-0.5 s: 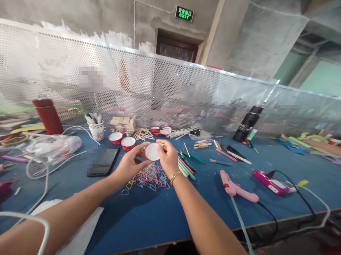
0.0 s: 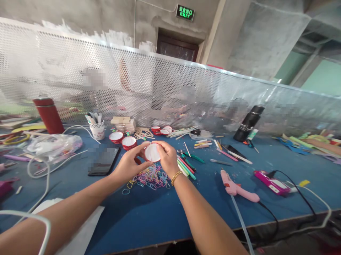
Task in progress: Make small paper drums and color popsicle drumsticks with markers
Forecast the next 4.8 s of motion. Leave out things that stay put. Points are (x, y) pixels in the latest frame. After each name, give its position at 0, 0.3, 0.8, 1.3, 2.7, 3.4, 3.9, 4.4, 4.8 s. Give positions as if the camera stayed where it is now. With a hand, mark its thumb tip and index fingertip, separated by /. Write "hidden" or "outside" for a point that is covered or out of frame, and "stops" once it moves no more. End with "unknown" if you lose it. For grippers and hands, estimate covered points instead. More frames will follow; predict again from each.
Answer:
left hand: (153, 162)/(151, 144) (152, 160)/(150, 144) (152, 161)/(150, 147) (152, 162)/(150, 148) (152, 162)/(151, 147) (153, 162)/(151, 146) (152, 157)/(151, 148) (148, 151)/(147, 154) (147, 148)/(146, 153)

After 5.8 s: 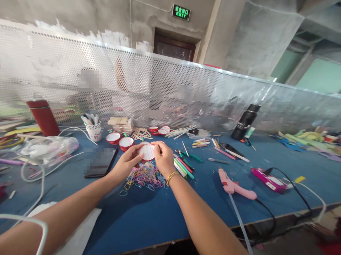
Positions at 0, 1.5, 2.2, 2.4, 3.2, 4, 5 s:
red and white paper drum piece: (148, 152) (143, 157) (140, 161) stops
left hand: (146, 155)/(145, 146) (140, 148)/(141, 150) (137, 145)/(136, 155) (138, 146)/(136, 155) (135, 145)/(135, 154) (135, 145)/(135, 155) (136, 145)/(140, 150)
right hand: (156, 145)/(149, 145) (150, 148)/(146, 150) (146, 150)/(141, 152) (146, 150)/(141, 152) (145, 151)/(141, 153) (147, 149)/(141, 153) (148, 148)/(143, 151)

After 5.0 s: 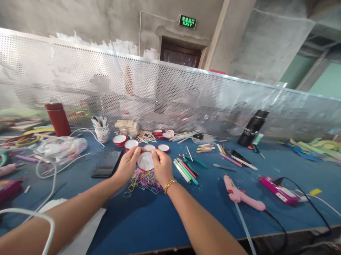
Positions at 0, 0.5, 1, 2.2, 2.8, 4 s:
red and white paper drum piece: (145, 161) (143, 163) (143, 164) (152, 154) (144, 153) (145, 156)
left hand: (142, 147)/(146, 152) (138, 145)/(142, 155) (139, 146)/(141, 156) (149, 151)/(149, 152) (140, 143)/(146, 154) (146, 147)/(148, 156)

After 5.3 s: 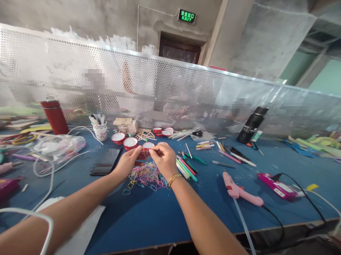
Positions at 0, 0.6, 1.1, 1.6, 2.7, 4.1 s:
red and white paper drum piece: (144, 153) (145, 150) (145, 156) (145, 155) (145, 157) (139, 165)
left hand: (145, 146)/(148, 153) (146, 155)/(145, 141) (145, 153)/(144, 145) (144, 148)/(144, 146) (144, 147)/(144, 147) (142, 147)/(138, 154)
right hand: (151, 149)/(150, 152) (152, 151)/(151, 144) (152, 154)/(152, 155) (153, 154)/(153, 155) (150, 151)/(149, 149) (144, 158)/(143, 158)

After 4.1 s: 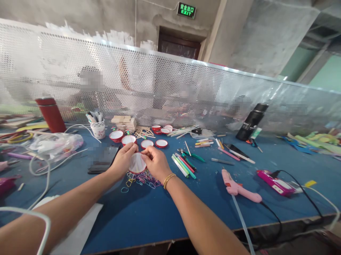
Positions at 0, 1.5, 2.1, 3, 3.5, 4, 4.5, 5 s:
red and white paper drum piece: (137, 163) (146, 148) (155, 145) (158, 141) stops
pile of colorful rubber bands: (144, 178) (144, 178) (144, 178) (162, 180) (157, 176) (159, 178) (163, 175) (148, 178)
left hand: (139, 145)/(136, 152) (148, 153)/(144, 148) (147, 152)/(146, 147) (170, 191)/(167, 166) (168, 166)/(169, 160) (162, 187)/(163, 161) (172, 177)/(172, 167) (160, 163)/(159, 166)
right hand: (142, 156)/(141, 156) (153, 144)/(150, 143) (161, 143)/(161, 142) (165, 140)/(164, 139) stops

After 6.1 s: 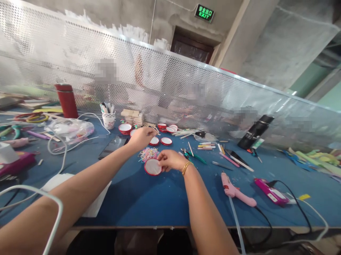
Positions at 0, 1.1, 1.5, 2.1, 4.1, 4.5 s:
red and white paper drum piece: (153, 167) (143, 170) (132, 151) hidden (131, 149) (131, 149)
left hand: (156, 133)/(157, 135) (139, 122)/(142, 122) (130, 117)/(134, 119) (160, 140)/(157, 146) (180, 211)/(173, 199) (171, 152)/(169, 158)
right hand: (156, 165)/(158, 162) (152, 167)/(153, 170) (142, 148)/(143, 146) (173, 148)/(174, 150) (169, 125)/(172, 125) (172, 148)/(172, 147)

